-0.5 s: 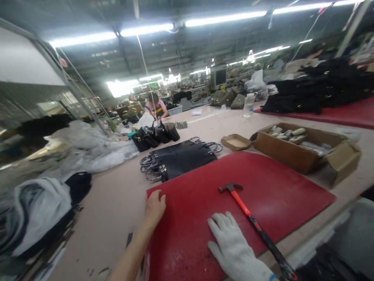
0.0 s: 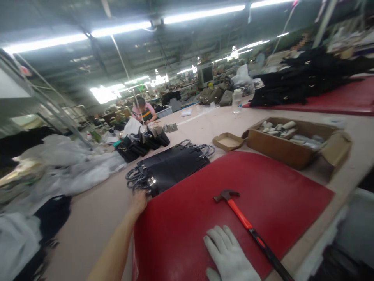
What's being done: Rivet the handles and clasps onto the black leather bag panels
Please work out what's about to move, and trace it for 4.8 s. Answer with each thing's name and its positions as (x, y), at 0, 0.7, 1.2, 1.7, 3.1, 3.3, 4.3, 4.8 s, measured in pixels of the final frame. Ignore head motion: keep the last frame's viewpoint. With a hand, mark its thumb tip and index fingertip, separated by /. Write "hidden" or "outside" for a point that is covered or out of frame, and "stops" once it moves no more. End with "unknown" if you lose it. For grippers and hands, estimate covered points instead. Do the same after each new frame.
black leather bag panel with handles and clasp: (175, 169) (171, 176) (187, 223) (186, 224) (188, 227) stops
left hand: (144, 197)/(148, 194) (152, 224)/(153, 225) outside outside unknown
right hand: (218, 266)/(204, 240) (213, 262)/(204, 240) (217, 280)/(204, 253) outside/(200, 250) outside/(197, 255) outside/(198, 256) outside/(198, 256) outside/(198, 256)

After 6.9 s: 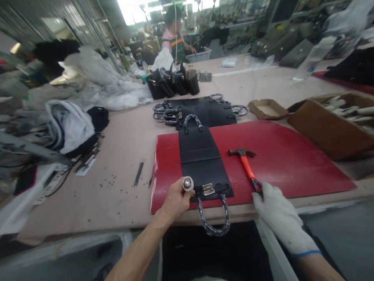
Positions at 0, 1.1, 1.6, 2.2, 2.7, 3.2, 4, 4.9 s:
black leather bag panel with handles and clasp: (201, 160) (201, 160) (201, 160) (201, 160) (201, 160) (201, 160) (203, 170) (211, 170)
claw hammer with orange and black handle: (251, 176) (249, 203) (258, 180) stops
white tape-wrapped two-prong punch: (188, 184) (191, 185) (188, 185) (162, 187) (170, 187) (164, 190) (143, 189) (182, 181)
left hand: (192, 191)/(193, 187) (192, 191)/(193, 189) (192, 191)/(193, 187) (171, 187)/(170, 184) (177, 187)/(177, 183) (170, 190)/(171, 187) (152, 188)/(150, 191) (188, 182)/(189, 186)
right hand: (255, 191)/(257, 185) (248, 209)/(254, 213) (247, 185)/(247, 176) (227, 191)/(218, 180) (226, 195)/(226, 181) (231, 209)/(231, 202) (216, 218)/(212, 227) (198, 229)/(193, 228)

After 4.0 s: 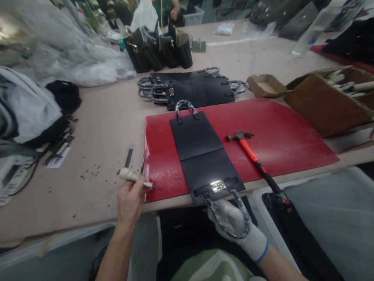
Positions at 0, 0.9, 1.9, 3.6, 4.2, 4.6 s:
black leather bag panel with handles and clasp: (202, 154) (212, 154) (204, 155) (192, 151) (195, 150) (196, 147)
white tape-wrapped two-prong punch: (136, 178) (182, 168) (173, 172) (185, 163) (192, 162) (198, 157)
left hand: (146, 176)/(144, 179) (190, 169)/(190, 172) (182, 173)/(184, 177) (196, 163)/(191, 166) (204, 164)/(198, 166) (209, 158)/(205, 159)
right hand: (219, 202)/(213, 210) (202, 215)/(195, 214) (197, 215)/(191, 206) (191, 197)/(191, 196) (220, 182)/(211, 187) (216, 184)/(212, 185)

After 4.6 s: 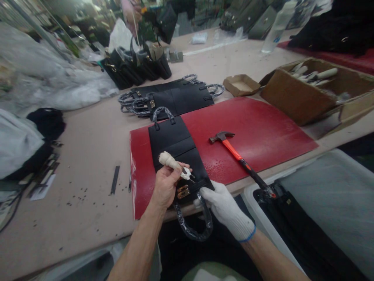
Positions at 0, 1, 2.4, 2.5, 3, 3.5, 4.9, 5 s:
claw hammer with orange and black handle: (241, 160) (241, 160) (241, 160) (241, 160) (241, 160) (241, 160) (287, 182) outside
white tape-wrapped two-prong punch: (175, 165) (169, 162) (186, 167) (186, 166) (188, 172) (189, 175) (194, 180) (193, 179)
left hand: (184, 165)/(184, 166) (181, 168)/(184, 166) (193, 174)/(193, 169) (193, 173)/(193, 168) (194, 178)/(194, 172) (195, 180)/(195, 173) (195, 182)/(199, 180) (195, 182)/(199, 180)
right hand: (198, 189)/(197, 190) (192, 189)/(192, 193) (194, 190)/(191, 190) (194, 190)/(191, 188) (193, 199)/(197, 207) (238, 180)/(236, 175) (286, 197)/(279, 198) (313, 195)/(286, 182)

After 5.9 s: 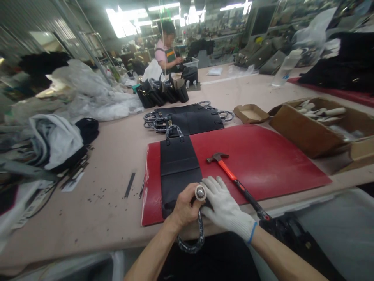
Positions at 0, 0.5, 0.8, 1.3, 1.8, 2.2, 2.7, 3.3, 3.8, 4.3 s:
black leather bag panel with handles and clasp: (181, 171) (181, 171) (181, 171) (181, 171) (181, 171) (181, 171) (179, 171) (168, 181) stops
white tape-wrapped two-prong punch: (200, 194) (179, 185) (136, 182) (110, 198) (116, 198) (114, 198) stops
left hand: (203, 197)/(206, 193) (187, 184)/(187, 182) (146, 183)/(143, 186) (115, 201)/(111, 208) (119, 202)/(112, 206) (121, 201)/(112, 199) (170, 206)/(173, 198) (173, 220)/(174, 218) (171, 225)/(177, 218) (168, 235)/(173, 232)
right hand: (208, 203)/(201, 184) (205, 205)/(199, 185) (205, 205)/(199, 185) (204, 203)/(199, 185) (206, 203)/(201, 190) (205, 202)/(200, 192) (206, 200)/(197, 194) stops

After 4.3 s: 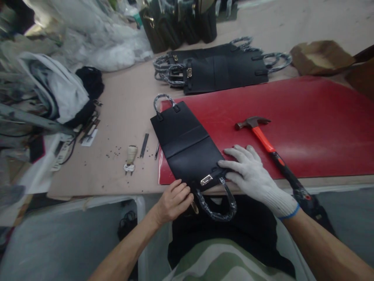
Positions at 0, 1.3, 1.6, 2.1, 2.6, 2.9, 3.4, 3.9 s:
black leather bag panel with handles and clasp: (188, 147) (192, 140) (193, 140) (193, 140) (194, 139) stops
left hand: (188, 198)/(193, 197) (185, 189)/(191, 184) (183, 188)/(191, 183) (182, 187)/(192, 183) (180, 186)/(192, 182) (181, 184)/(193, 181) (184, 184)/(194, 181) (185, 184)/(185, 174)
right hand: (229, 170)/(220, 164) (231, 174)/(215, 166) (230, 174)/(217, 170) (230, 169)/(225, 177) (238, 178)/(223, 183) (239, 179)/(225, 179) (239, 177)/(226, 177) (230, 180)/(226, 178)

